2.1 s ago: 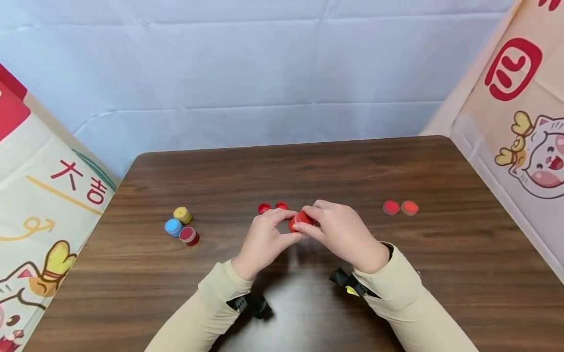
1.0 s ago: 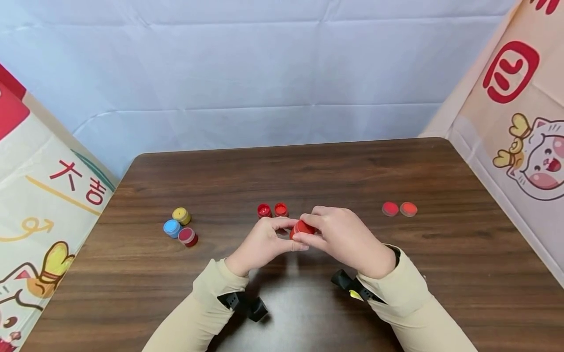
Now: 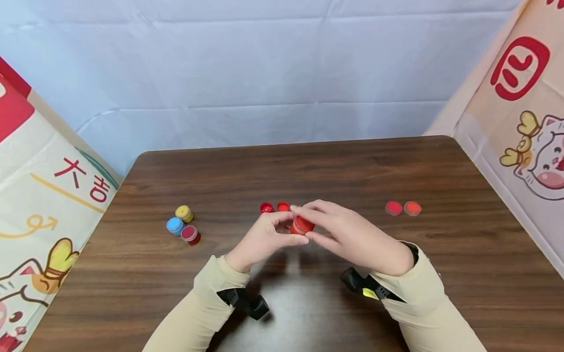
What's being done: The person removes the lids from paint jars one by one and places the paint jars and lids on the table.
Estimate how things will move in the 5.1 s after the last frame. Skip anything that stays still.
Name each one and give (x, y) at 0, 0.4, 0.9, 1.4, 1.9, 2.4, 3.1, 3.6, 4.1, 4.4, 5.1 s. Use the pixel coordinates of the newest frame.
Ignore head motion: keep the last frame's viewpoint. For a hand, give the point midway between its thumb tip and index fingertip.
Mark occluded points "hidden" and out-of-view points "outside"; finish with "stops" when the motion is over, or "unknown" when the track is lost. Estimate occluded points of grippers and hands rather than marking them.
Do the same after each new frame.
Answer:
orange-red jar lid: (303, 223) (302, 220) (299, 216) (301, 215) (301, 214) (300, 215) (301, 214) (300, 212) (299, 215) (296, 213) (302, 216)
left hand: (316, 231) (312, 226) (308, 221) (309, 222) (310, 221) (308, 222) (310, 221) (309, 221) (309, 221) (308, 221) (310, 225)

